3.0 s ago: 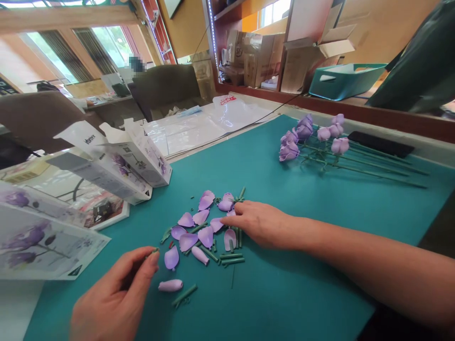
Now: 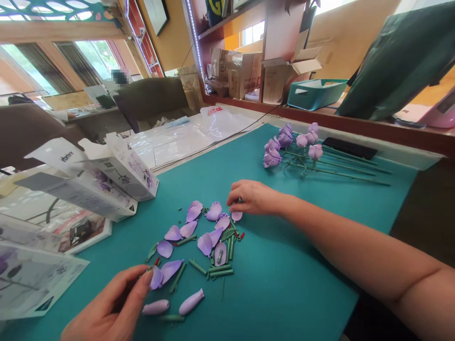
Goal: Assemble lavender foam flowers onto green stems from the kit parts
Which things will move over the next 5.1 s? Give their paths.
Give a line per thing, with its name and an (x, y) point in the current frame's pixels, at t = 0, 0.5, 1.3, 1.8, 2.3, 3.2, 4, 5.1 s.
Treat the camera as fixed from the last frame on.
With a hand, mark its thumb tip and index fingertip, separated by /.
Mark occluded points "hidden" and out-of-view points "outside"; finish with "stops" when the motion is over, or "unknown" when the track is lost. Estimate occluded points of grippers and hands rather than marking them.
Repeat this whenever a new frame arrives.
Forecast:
long green stem: hidden hidden (147, 270) (146, 270) (145, 273) (125, 307) (119, 328) (165, 273)
lavender petal: (215, 237) (215, 237) (212, 236) (227, 210) (231, 209) stops
lavender petal: (223, 223) (224, 216) (233, 217) (239, 217) stops
right hand: (231, 210)/(230, 208) (227, 212)/(228, 213) (217, 237)/(223, 239) (232, 206)/(230, 207) (217, 250)/(215, 250) (225, 212)/(224, 218) (218, 229)/(215, 235) (212, 252)/(214, 253)

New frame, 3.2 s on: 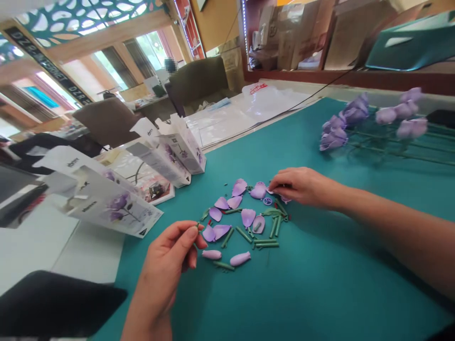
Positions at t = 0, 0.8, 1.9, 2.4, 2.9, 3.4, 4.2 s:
long green stem: (196, 242) (200, 251) (221, 227) (168, 300) (167, 292) stops
small green connector: hidden hidden (253, 206) (246, 218) (240, 229) (238, 229) (236, 231)
left hand: (200, 227)/(201, 230) (205, 225)/(209, 234) (229, 228)/(228, 235) (233, 236)/(235, 242) (231, 241)/(232, 239) stops
right hand: (271, 189)/(269, 195) (265, 203)/(261, 208) (257, 222)/(258, 224) (257, 224)/(252, 224) (245, 229)/(240, 233) (242, 229)/(238, 232) (240, 228)/(239, 233)

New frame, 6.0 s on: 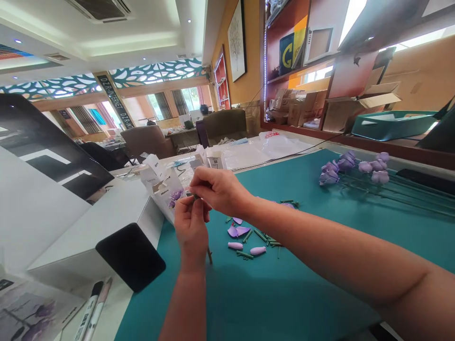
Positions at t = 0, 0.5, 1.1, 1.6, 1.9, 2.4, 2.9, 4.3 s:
long green stem: (209, 253) (206, 254) (208, 260) (207, 261) (207, 259) (207, 256) (210, 261) (202, 259)
small green connector: (193, 196) (189, 199) (192, 202) hidden hidden hidden hidden (249, 212)
left hand: (201, 198)/(198, 202) (195, 199)/(194, 204) (199, 203)/(203, 212) (196, 203)/(202, 217) (196, 203)/(202, 215) (198, 204)/(205, 215) (199, 203)/(206, 217) (251, 215)/(249, 218)
right hand: (195, 189)/(199, 193) (189, 193)/(196, 196) (190, 194)/(193, 196) (189, 198)/(192, 200) (189, 196)/(191, 200) (191, 198)/(194, 195) (194, 201)/(195, 200) (252, 207)/(254, 208)

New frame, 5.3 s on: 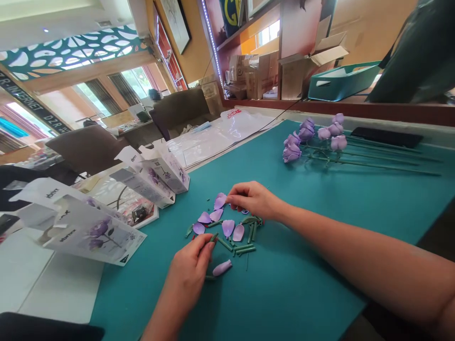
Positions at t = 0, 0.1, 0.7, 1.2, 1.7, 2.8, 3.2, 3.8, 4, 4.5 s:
long green stem: (213, 240) (211, 242) (124, 322) (114, 333) (193, 237) (198, 238) (148, 309) stops
small green connector: (215, 236) (215, 238) (193, 234) (188, 233) (194, 235) (200, 238) (211, 240) stops
left hand: (212, 242)/(217, 244) (211, 243)/(217, 239) (193, 239)/(198, 240) (184, 239)/(188, 243) (192, 240)/(195, 241) (198, 240)/(200, 243) (208, 243)/(214, 245) (210, 243)/(216, 245) (210, 243)/(216, 247) (210, 243)/(216, 250)
right hand: (225, 205)/(226, 210) (226, 205)/(226, 210) (239, 223)/(235, 228) (251, 256)/(249, 263) (233, 261)/(230, 260) (254, 218)/(251, 223) (223, 229)/(223, 228) (212, 230)/(221, 228) stops

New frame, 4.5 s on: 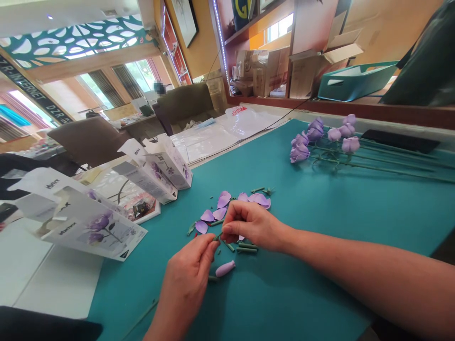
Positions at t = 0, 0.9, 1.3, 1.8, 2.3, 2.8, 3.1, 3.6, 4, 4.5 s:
long green stem: (152, 305) (155, 307) (217, 236) (213, 231) (150, 315) (150, 313) (151, 312) (151, 313) (153, 313) (153, 317)
green star-shaped sepal piece: (268, 191) (268, 191) (268, 191) (268, 189) (234, 202) (222, 220) (220, 226) (218, 229) (218, 230) (217, 226)
left hand: (215, 242)/(221, 249) (216, 240)/(222, 247) (218, 240)/(224, 242) (209, 238)/(213, 232) (207, 238)/(214, 228) (210, 240)/(218, 235) (211, 241)/(220, 237) (210, 240)/(219, 238) (210, 240)/(220, 236) (209, 239)/(219, 230)
right hand: (220, 231)/(229, 229) (217, 226)/(225, 231) (217, 232)/(227, 235) (272, 188)/(266, 187) (238, 201)/(242, 201) (225, 226)/(233, 224) (227, 226)/(234, 226) (226, 228)/(234, 228) (226, 230)/(232, 231) (223, 232)/(224, 226)

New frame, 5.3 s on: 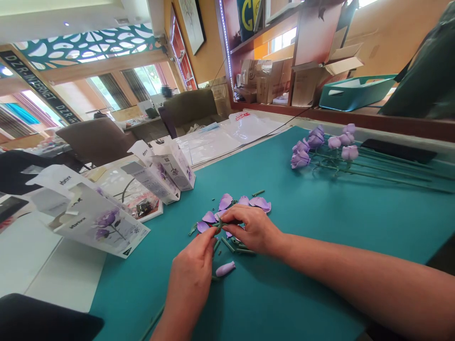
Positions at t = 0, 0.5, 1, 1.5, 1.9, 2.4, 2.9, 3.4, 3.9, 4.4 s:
long green stem: (158, 315) (157, 319) (157, 323) (205, 229) (207, 232) (147, 314) (153, 311) (156, 307) stops
left hand: (211, 239)/(220, 229) (212, 238)/(220, 227) (213, 238)/(221, 227) (204, 235)/(206, 228) (207, 235)/(210, 232) (212, 237)/(217, 245) (214, 241)/(221, 239) (215, 240)/(221, 243) stops
right hand: (224, 226)/(222, 228) (224, 225)/(221, 223) (223, 225)/(221, 227) (259, 209)/(255, 213) (260, 221)/(258, 226) (243, 225)/(236, 223) (224, 226)/(227, 222) (226, 226)/(227, 225) (227, 229)/(225, 231) (226, 225)/(227, 227)

